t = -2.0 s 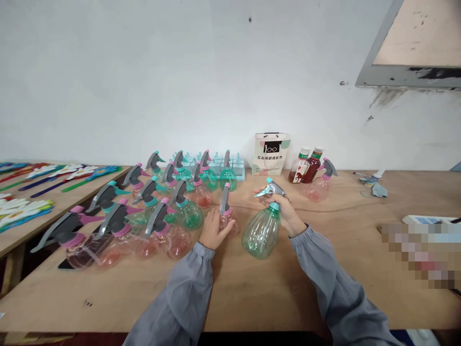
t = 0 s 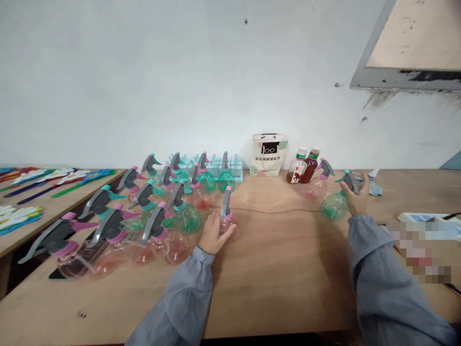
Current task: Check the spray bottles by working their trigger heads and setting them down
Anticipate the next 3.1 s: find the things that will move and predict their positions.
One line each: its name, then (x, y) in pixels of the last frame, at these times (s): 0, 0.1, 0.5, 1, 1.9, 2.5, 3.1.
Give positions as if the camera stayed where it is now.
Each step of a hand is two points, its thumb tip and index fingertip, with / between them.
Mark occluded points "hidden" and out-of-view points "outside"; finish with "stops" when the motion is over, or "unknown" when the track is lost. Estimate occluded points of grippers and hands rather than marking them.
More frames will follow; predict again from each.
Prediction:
pink spray bottle: (227, 219) (228, 219) (240, 221) (265, 227) (268, 234) (271, 232) (266, 225)
green spray bottle with teal trigger: (225, 178) (225, 178) (225, 178) (225, 178) (230, 209) (222, 221) (222, 220)
left hand: (232, 224)/(228, 215) (232, 225)/(228, 214) (244, 234)/(236, 210) (237, 199)/(229, 189) (236, 209)/(223, 197) (229, 224)/(216, 204) (229, 224)/(217, 203)
right hand: (342, 181)/(362, 173) (346, 188)/(383, 175) (280, 213)/(286, 191) (260, 206)/(254, 197) (269, 202)/(261, 199) (273, 202)/(268, 198) (271, 199)/(268, 194)

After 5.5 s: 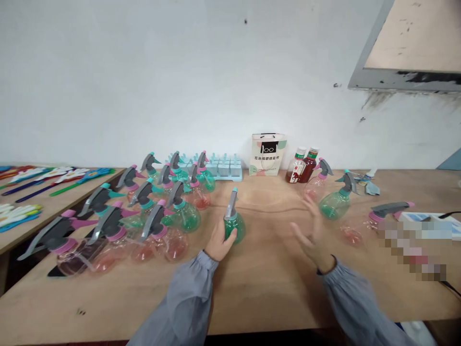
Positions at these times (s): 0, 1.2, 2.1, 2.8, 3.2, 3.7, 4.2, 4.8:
green spray bottle with teal trigger: (233, 224) (258, 222) (263, 226) (262, 220) (264, 219) (289, 200) (295, 189) (293, 185)
pink spray bottle: (170, 242) (200, 241) (214, 219) (216, 217) (217, 217) (217, 217) (217, 217) (228, 219)
left hand: (234, 228)/(230, 211) (207, 230)/(179, 216) (221, 221)/(206, 207) (223, 220)/(208, 206) (223, 220)/(209, 206) (224, 220)/(210, 206) (224, 220)/(210, 206) (237, 224)/(222, 208)
right hand: (294, 225)/(306, 202) (263, 197)/(258, 187) (267, 199)/(262, 191) (268, 195)/(267, 192) (269, 194)/(267, 194) (291, 182)/(295, 178) (285, 191)/(305, 185) (266, 201)/(270, 189)

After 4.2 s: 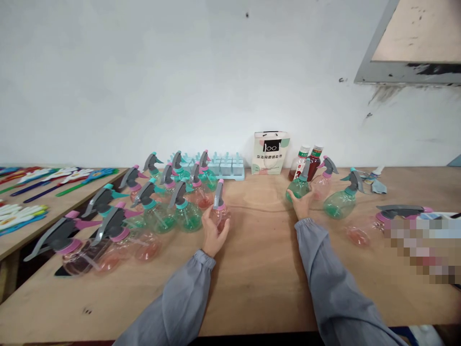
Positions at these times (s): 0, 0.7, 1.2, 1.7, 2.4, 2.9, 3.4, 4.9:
pink spray bottle: (219, 216) (230, 219) (251, 226) (261, 225) (260, 229) (263, 223) (261, 217) (312, 197)
green spray bottle with teal trigger: (188, 213) (188, 213) (188, 213) (189, 213) (220, 218) (220, 218) (220, 217) (226, 222)
left hand: (226, 219)/(212, 206) (239, 223)/(224, 207) (258, 243)/(244, 217) (198, 209)/(179, 201) (227, 218)/(215, 205) (228, 219)/(216, 205) (229, 219)/(216, 204) (224, 222)/(223, 209)
right hand: (288, 189)/(309, 183) (269, 200)/(273, 188) (244, 210)/(240, 199) (265, 197)/(262, 193) (264, 201)/(261, 196) (270, 195)/(269, 191) (272, 193)/(272, 191) (287, 186)/(305, 169)

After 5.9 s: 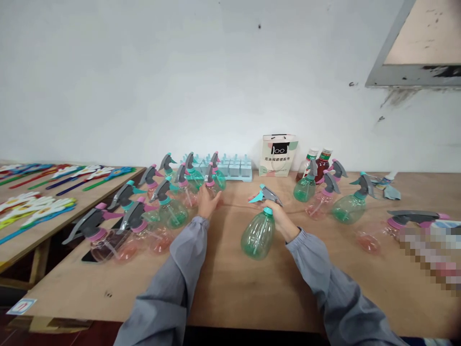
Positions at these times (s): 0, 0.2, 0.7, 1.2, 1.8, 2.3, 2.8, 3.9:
green spray bottle with teal trigger: (259, 233) (262, 231) (264, 232) (266, 225) (266, 229) (267, 235) hidden (339, 226)
pink spray bottle: (212, 192) (218, 205) (221, 216) (225, 216) (225, 216) (225, 216) (226, 216) (233, 219)
left hand: (222, 192)/(211, 184) (226, 207)/(213, 198) (230, 218)/(218, 207) (232, 219)/(220, 207) (233, 219)/(221, 207) (233, 219)/(221, 207) (233, 219)/(222, 208) (238, 225)/(232, 207)
right hand: (260, 204)/(256, 197) (264, 203)/(259, 192) (269, 202)/(267, 197) (273, 198)/(271, 191) (271, 200)/(268, 195) (267, 203)/(265, 198) unknown

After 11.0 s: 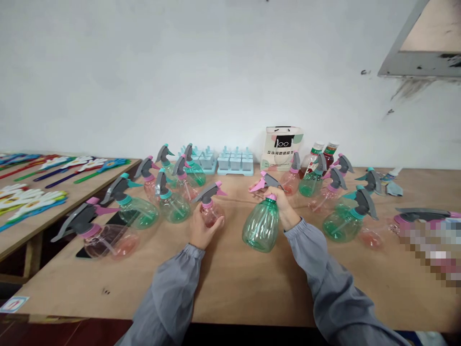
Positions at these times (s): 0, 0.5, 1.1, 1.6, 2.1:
green spray bottle with pink trigger: (262, 222) (260, 225) (258, 222) (257, 219) (292, 207)
right hand: (264, 193)/(253, 185) (262, 195)/(251, 186) (261, 193)/(257, 190) (261, 191)/(261, 191) (294, 186)/(299, 193)

